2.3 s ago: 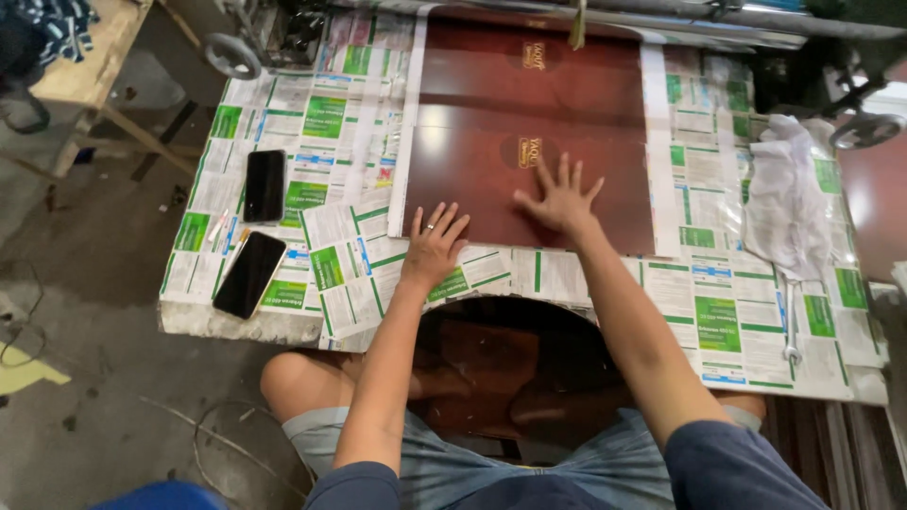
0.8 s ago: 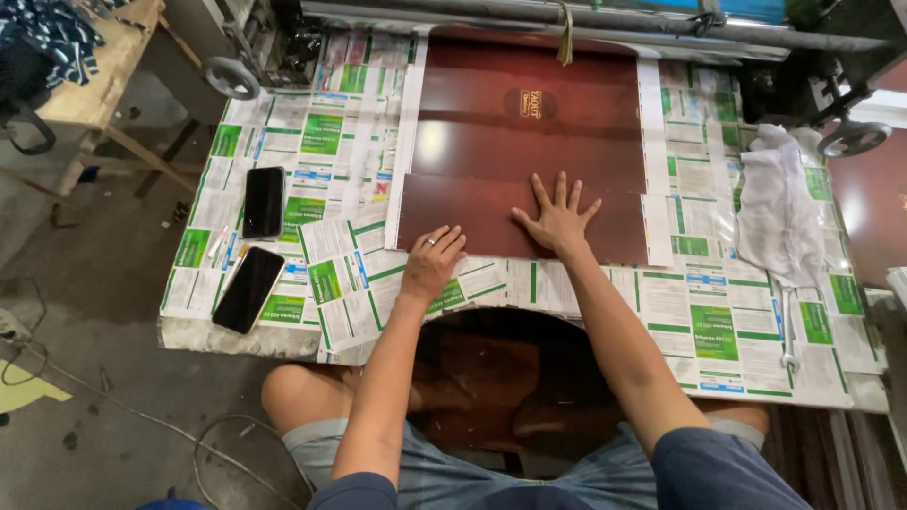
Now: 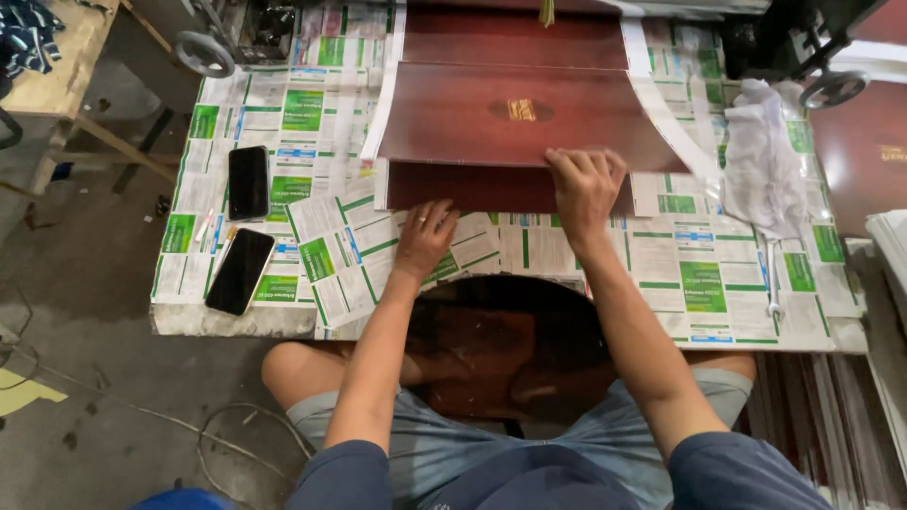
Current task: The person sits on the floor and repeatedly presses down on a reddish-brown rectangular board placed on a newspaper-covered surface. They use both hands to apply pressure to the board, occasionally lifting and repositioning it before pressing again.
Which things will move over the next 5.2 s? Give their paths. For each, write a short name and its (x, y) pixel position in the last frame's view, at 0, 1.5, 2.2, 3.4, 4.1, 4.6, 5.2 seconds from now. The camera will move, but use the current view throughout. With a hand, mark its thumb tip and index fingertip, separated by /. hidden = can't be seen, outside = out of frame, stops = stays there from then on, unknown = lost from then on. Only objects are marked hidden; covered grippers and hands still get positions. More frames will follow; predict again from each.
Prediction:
glossy reddish-brown printed sheet: (520, 112) (507, 40) hidden hidden hidden hidden hidden
glossy reddish-brown printed sheet: (496, 187) (503, 133) (507, 127) (505, 63) (506, 43) hidden hidden
glossy reddish-brown printed sheet: hidden hidden hidden (501, 161) (518, 119) (509, 124) (504, 75)
left hand: (451, 223)/(457, 209) (430, 213)/(440, 200) (508, 260)/(499, 219) (488, 234)/(483, 208) (501, 239)/(505, 213) (504, 252)/(499, 224) (501, 249)/(496, 225)
right hand: (550, 170)/(541, 159) (507, 219)/(515, 171) (506, 231)/(515, 195) (498, 176)/(516, 137) (555, 181)/(540, 163) (508, 233)/(522, 196) (496, 175)/(515, 138)

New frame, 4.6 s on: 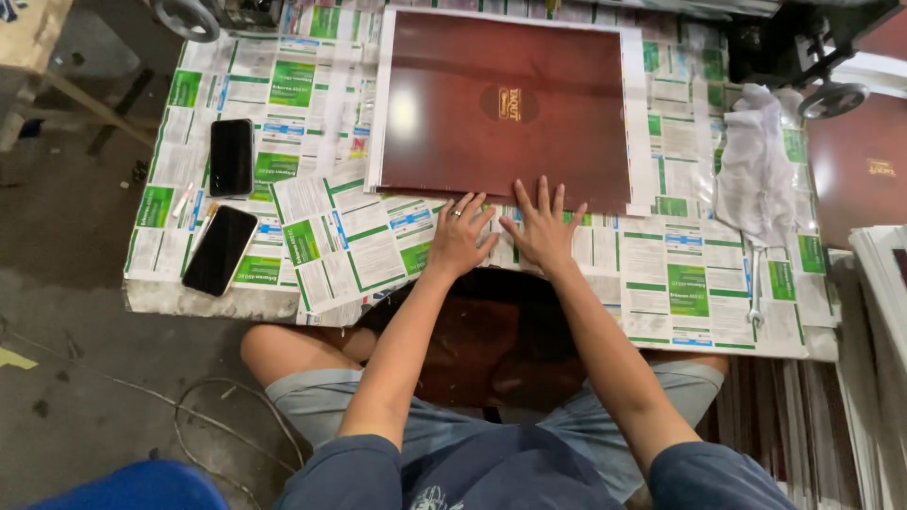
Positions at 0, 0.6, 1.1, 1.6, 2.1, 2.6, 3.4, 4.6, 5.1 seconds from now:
glossy reddish-brown printed sheet: (509, 109) (506, 56) (504, 28) (504, 28) hidden hidden hidden hidden hidden
glossy reddish-brown printed sheet: (494, 180) (494, 180) (496, 128) (509, 107) (511, 109) (510, 69) (506, 47) hidden hidden
glossy reddish-brown printed sheet: hidden hidden hidden (491, 180) (491, 180) (491, 180) (497, 131) (502, 76) (511, 43)
glossy reddish-brown printed sheet: hidden hidden hidden hidden hidden hidden hidden (490, 184) (509, 147)
left hand: (496, 240)/(492, 212) (494, 237)/(489, 212) (472, 211)/(474, 193) (492, 224)/(497, 200) (501, 243)/(495, 211) (497, 246)/(492, 217) (462, 202)/(462, 201) (491, 249)/(486, 216) (480, 227)/(477, 200)
right hand: (501, 221)/(518, 184) (492, 160)/(514, 123) (493, 233)/(506, 185) (550, 166)/(529, 149) (505, 221)/(518, 184) (495, 179)/(515, 142) (515, 212)/(504, 181) (490, 185)/(510, 144) (500, 232)/(519, 184)

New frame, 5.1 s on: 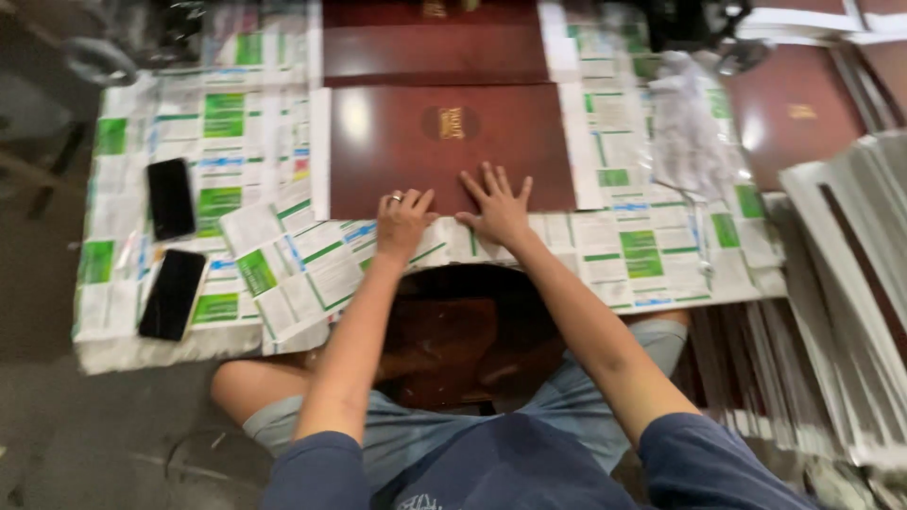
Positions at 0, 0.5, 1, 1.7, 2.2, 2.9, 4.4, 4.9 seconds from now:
glossy reddish-brown printed sheet: (451, 132) (447, 109) (438, 108) (430, 53) (424, 34) hidden hidden hidden
glossy reddish-brown printed sheet: hidden (433, 179) (433, 179) (433, 179) (434, 127) (430, 99) (403, 13) (403, 13)
glossy reddish-brown printed sheet: hidden hidden hidden hidden hidden (433, 174) (421, 133) (438, 94)
left hand: (435, 215)/(428, 189) (442, 220)/(442, 200) (449, 238)/(439, 206) (446, 230)/(441, 207) (425, 213)/(419, 194) (433, 206)/(428, 192) (414, 212)/(406, 183) (440, 217)/(444, 193)
right hand: (456, 217)/(467, 167) (483, 163)/(468, 147) (444, 219)/(455, 176) (437, 158)/(449, 119) (454, 236)/(456, 186) (469, 157)/(454, 143) (427, 218)/(431, 166) (473, 160)/(459, 144)

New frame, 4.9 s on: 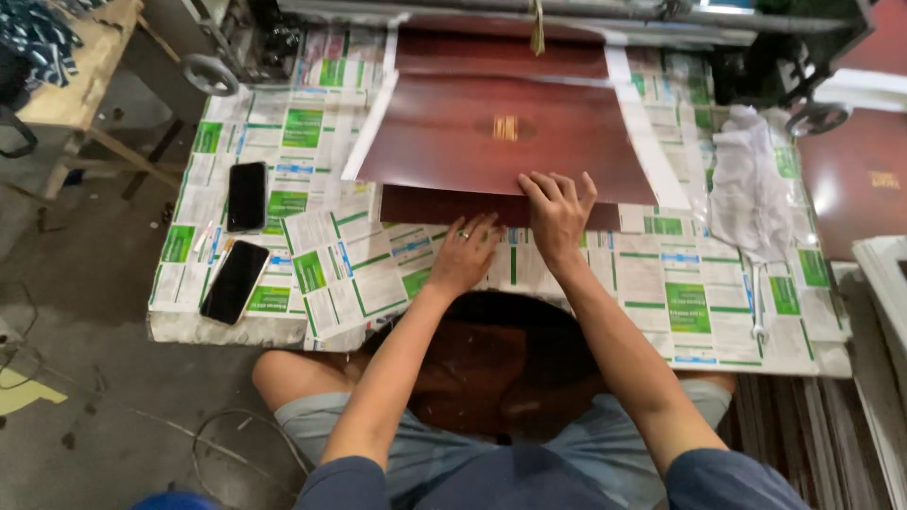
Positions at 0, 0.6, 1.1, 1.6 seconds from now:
glossy reddish-brown printed sheet: (505, 130) (498, 134) (507, 102) (527, 80)
left hand: (491, 247)/(497, 224) (489, 269)/(484, 239) (500, 275)/(498, 244) (513, 265)/(512, 236)
right hand: (530, 195)/(518, 179) (486, 232)/(503, 192) (490, 203)/(507, 164) (506, 207)/(532, 165)

